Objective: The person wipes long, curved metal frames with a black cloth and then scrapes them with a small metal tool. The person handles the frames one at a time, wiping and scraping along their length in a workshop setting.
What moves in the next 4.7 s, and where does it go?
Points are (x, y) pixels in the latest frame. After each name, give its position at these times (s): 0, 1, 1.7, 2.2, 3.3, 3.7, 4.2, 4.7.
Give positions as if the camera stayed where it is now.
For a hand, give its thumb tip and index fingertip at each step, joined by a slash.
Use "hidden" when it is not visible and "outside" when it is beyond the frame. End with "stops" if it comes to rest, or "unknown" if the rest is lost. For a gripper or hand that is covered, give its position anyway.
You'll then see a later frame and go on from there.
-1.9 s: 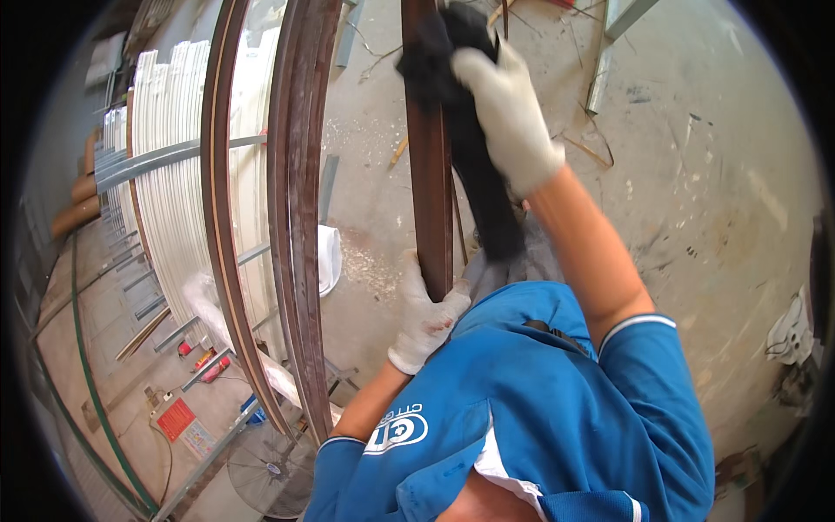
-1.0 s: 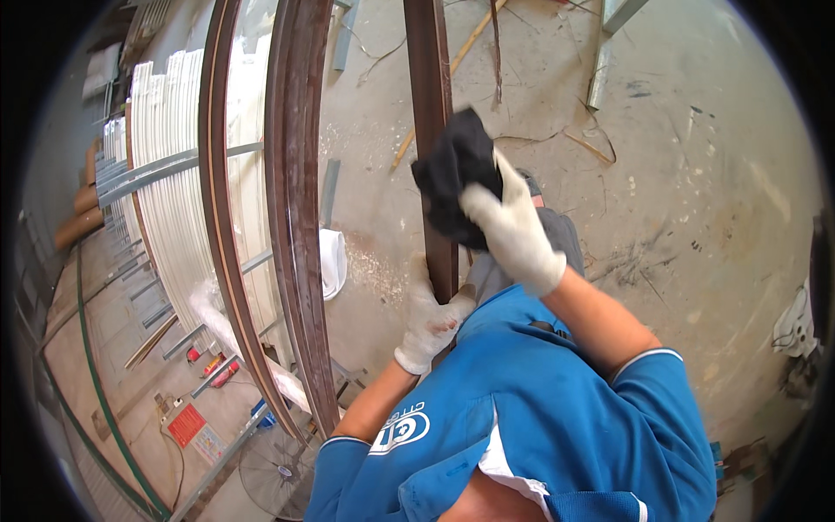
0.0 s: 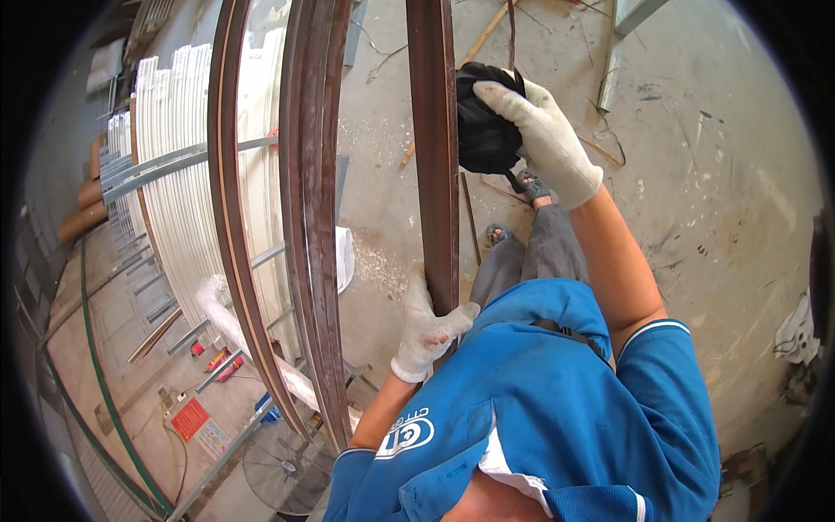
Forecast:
long brown frame strip: (437, 150) (442, 156) (446, 153) (445, 155) (446, 159) (444, 156) (442, 121) (446, 98)
black cloth: (485, 124) (478, 124) (483, 151) (482, 146) (478, 84) (496, 159) (483, 148) (469, 163)
left hand: (475, 307)/(449, 271) (482, 301)/(458, 272) (485, 296)/(461, 266) (481, 299)/(461, 270) (483, 300)/(458, 267) (482, 305)/(450, 256) (478, 304)/(461, 271) (479, 288)/(472, 258)
right hand: (482, 84)/(465, 91) (460, 68)/(452, 70) (465, 105)/(456, 102) (465, 100)/(455, 98) (463, 50)/(451, 53) (495, 115)/(488, 109) (450, 202)/(447, 184) (452, 225)/(443, 215)

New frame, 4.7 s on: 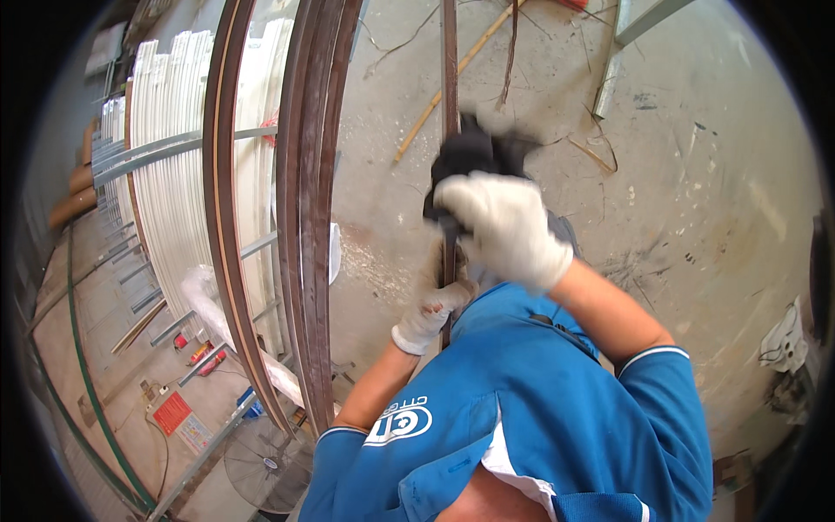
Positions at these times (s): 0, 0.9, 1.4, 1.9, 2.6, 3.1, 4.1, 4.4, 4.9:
long brown frame strip: (450, 91) (458, 150) (468, 95) (476, 98) (467, 129) (470, 120) (465, 59) (454, 42) (452, 63)
black cloth: (472, 154) (504, 120) (420, 206) (446, 185) outside (447, 235) (465, 178) (436, 114) (443, 166)
left hand: (474, 281)/(467, 252) (484, 289)/(473, 259) (488, 293)/(481, 264) (490, 295)/(482, 259) (489, 302)/(475, 275) (478, 320)/(485, 286) (480, 295)/(469, 269) (475, 292)/(462, 268) (476, 285)/(467, 255)
right hand: (452, 215)/(444, 204) (423, 14)/(436, 4) (439, 192)/(446, 188) (436, 198)/(459, 188) outside (448, 269)/(463, 249) (429, 120)/(457, 114) (451, 115)/(471, 106) (450, 137)/(455, 135)

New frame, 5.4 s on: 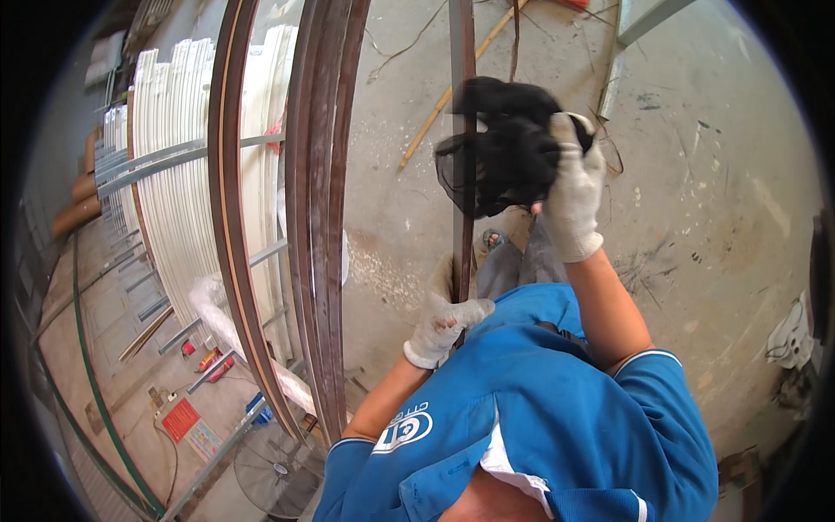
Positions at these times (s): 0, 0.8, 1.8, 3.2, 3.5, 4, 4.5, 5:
long brown frame strip: (463, 65) (470, 154) (447, 160) (458, 155) (462, 158) stops
black cloth: (502, 146) (498, 152) (488, 273) (505, 281) stops
small metal scraper blade: hidden hidden (598, 118) (483, 46) (475, 65) (475, 78) (477, 112) hidden
left hand: (489, 302)/(476, 270) (495, 306)/(480, 272) (474, 309)/(466, 263) (487, 324)/(473, 260) stops
right hand: (549, 114)/(543, 116) (496, 138)/(489, 121) (580, 117)/(555, 105) (501, 55)/(486, 59) (485, 60)/(473, 54) (479, 84)/(469, 78) (475, 109)/(473, 102) (487, 157)/(486, 142)

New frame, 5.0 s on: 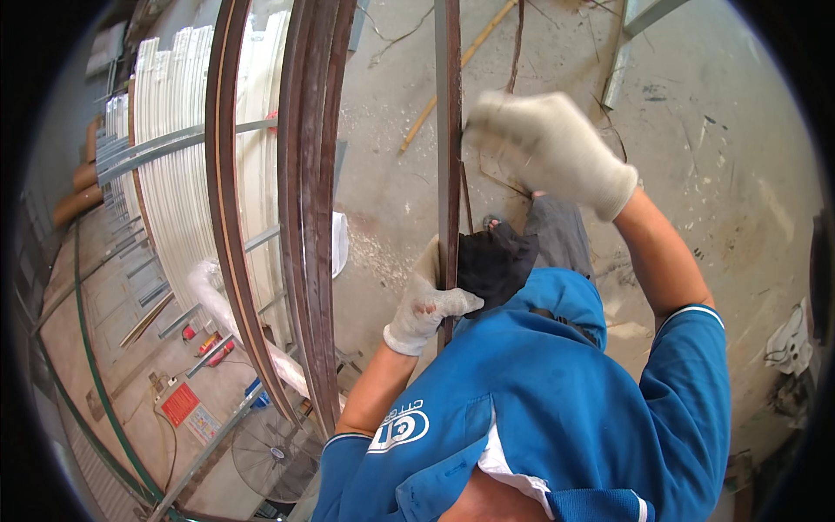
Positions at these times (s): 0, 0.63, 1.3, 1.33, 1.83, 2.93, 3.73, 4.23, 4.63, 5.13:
long brown frame strip: (449, 144) (444, 131) (453, 155) (455, 153) (455, 143) (446, 136) (440, 150) (451, 191) (397, 236) (360, 281)
black cloth: (493, 265) (491, 274) (495, 276) (495, 272) (492, 265) (491, 255) (488, 256) (512, 215) (430, 166) (385, 364)
small metal scraper blade: hidden hidden hidden hidden (503, 174) (539, 47) (548, 171) hidden hidden hidden
left hand: (473, 305)/(471, 242) (466, 307)/(472, 239) (475, 311)/(476, 241) (475, 311)/(476, 239) (481, 300)/(479, 241) (478, 297)/(460, 241) (474, 298)/(463, 239) (439, 248)/(445, 243) (382, 374)/(391, 368) (360, 377)/(376, 338)
right hand: (473, 135)/(473, 121) (468, 193)/(419, 187) (510, 116)/(475, 90) (515, 83)/(481, 55) (509, 196)/(490, 172) (492, 54)/(484, 55) (515, 181)/(498, 146) (496, 194)/(473, 169) (426, 145)/(407, 120) (392, 365)/(365, 347)

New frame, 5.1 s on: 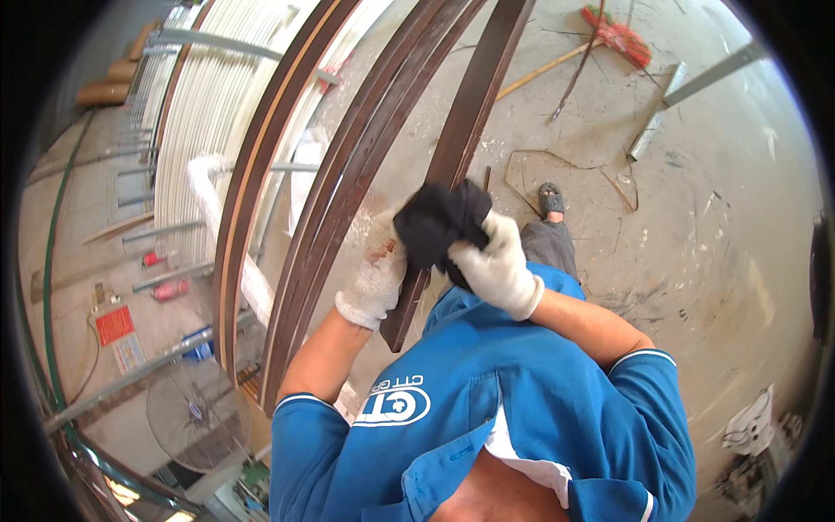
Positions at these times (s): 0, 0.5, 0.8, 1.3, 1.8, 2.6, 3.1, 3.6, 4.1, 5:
long brown frame strip: (468, 104) (490, 123) (496, 95) (537, 119) (526, 116) (536, 41) (537, 35) (512, 97) (529, 126) (547, 155)
black cloth: (440, 224) (545, 67) (519, 231) (549, 157) (536, 183) hidden (362, 149) (377, 151) stops
small metal scraper blade: hidden hidden hidden hidden (582, 171) (454, 169) (395, 173) (625, 127) (557, 215) (571, 228)
left hand: (408, 222)/(431, 202) (455, 142)/(469, 165) (460, 116)/(480, 144) (526, 130)/(525, 143) (505, 137)/(509, 146) (490, 219)/(484, 160) (503, 216)/(491, 184) (495, 239)/(494, 171) (515, 248)/(513, 182) (565, 260)/(538, 194)
right hand: (448, 228)/(432, 186) (535, 54)/(537, 25) (531, 229)/(519, 199) (530, 155)/(549, 120) (536, 176)/(535, 151) unknown

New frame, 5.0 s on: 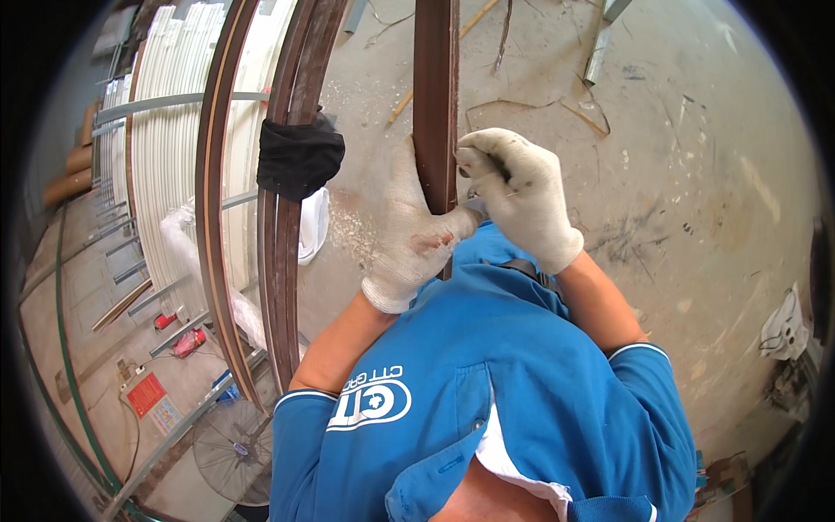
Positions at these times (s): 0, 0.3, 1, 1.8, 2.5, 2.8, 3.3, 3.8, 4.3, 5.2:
small metal scraper blade: (498, 166) (492, 181) (476, 171) (462, 172) (483, 133) (486, 136) (491, 142) (521, 150) (465, 175) (452, 171)
left hand: (491, 202)/(449, 142) (490, 217)/(454, 140) (487, 229)/(448, 144) (481, 230)/(441, 146) (481, 229)/(432, 138) (486, 232)/(435, 141) (486, 222)/(452, 139) (487, 220)/(450, 141) (492, 226)/(459, 149) (483, 220)/(451, 151)
right hand: (470, 157)/(463, 145) (489, 187)/(478, 144) (475, 177)/(460, 136) (464, 184)/(448, 151) (486, 139)/(476, 114) (501, 132)/(492, 100) (472, 138)/(474, 131) (484, 145)/(478, 124) (482, 157)/(471, 134) (484, 166)/(480, 145)

